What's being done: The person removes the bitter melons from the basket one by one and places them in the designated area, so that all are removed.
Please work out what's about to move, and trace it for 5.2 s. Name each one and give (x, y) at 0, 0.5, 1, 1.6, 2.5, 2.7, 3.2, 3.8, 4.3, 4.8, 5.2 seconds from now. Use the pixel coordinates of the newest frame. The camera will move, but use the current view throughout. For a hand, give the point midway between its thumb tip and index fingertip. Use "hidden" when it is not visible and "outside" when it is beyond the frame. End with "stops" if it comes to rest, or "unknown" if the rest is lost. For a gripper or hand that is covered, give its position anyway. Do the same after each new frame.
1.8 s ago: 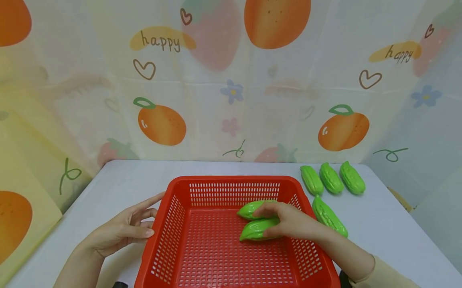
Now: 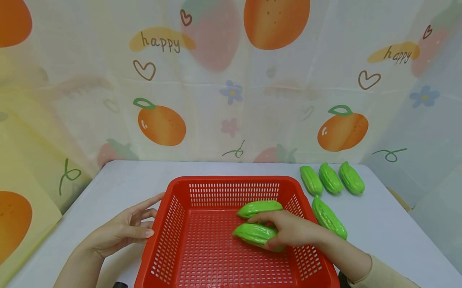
green bitter melon: (258, 236) (256, 230) (256, 220) (258, 207) (269, 189) (273, 187) (292, 184) (307, 185) (319, 186) (330, 187) (339, 190)
right hand: (251, 234) (248, 228) (247, 217) (252, 202) (265, 186) (270, 183) (289, 179) (305, 181) (317, 181) (328, 182) (335, 184)

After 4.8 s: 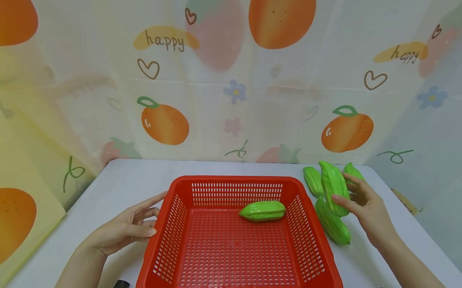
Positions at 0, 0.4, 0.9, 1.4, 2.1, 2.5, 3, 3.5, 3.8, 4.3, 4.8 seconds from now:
green bitter melon: (334, 189) (342, 192) (348, 198) (352, 207) (356, 216) (356, 217) (357, 217) (354, 218) stops
right hand: (332, 183) (340, 186) (345, 191) (348, 199) (350, 206) (350, 207) stops

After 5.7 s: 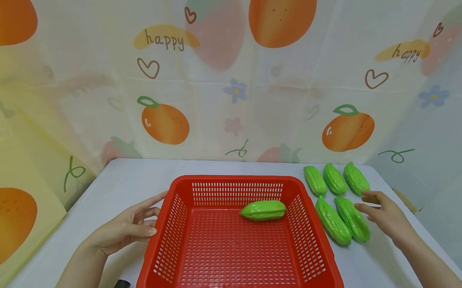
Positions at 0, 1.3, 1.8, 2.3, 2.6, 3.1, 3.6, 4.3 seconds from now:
right hand: (354, 196) (318, 185) (303, 186) (282, 192) (272, 195) (257, 197) (255, 201) (255, 207)

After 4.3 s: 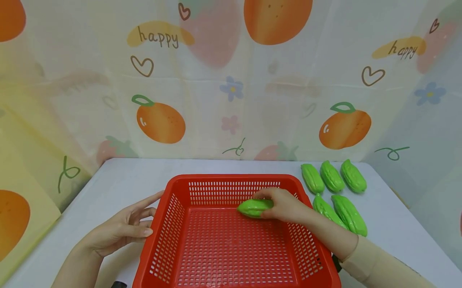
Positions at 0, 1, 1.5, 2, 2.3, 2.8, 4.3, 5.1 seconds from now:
green bitter melon: (259, 209) (259, 213) (255, 212) (253, 206) (253, 201) (257, 194) (296, 178) (339, 180)
right hand: (252, 206) (254, 210) (251, 208) (249, 202) (249, 197) (254, 191) (295, 175) (339, 176)

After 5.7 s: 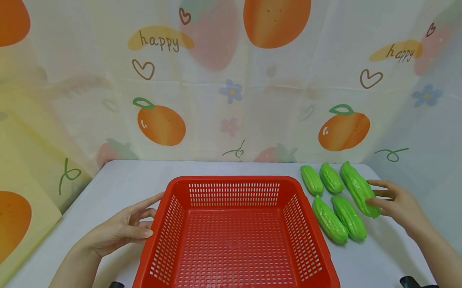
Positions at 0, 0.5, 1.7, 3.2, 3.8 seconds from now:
green bitter melon: (362, 193) (370, 203) (376, 216) stops
right hand: (360, 190) (367, 197) (372, 208) stops

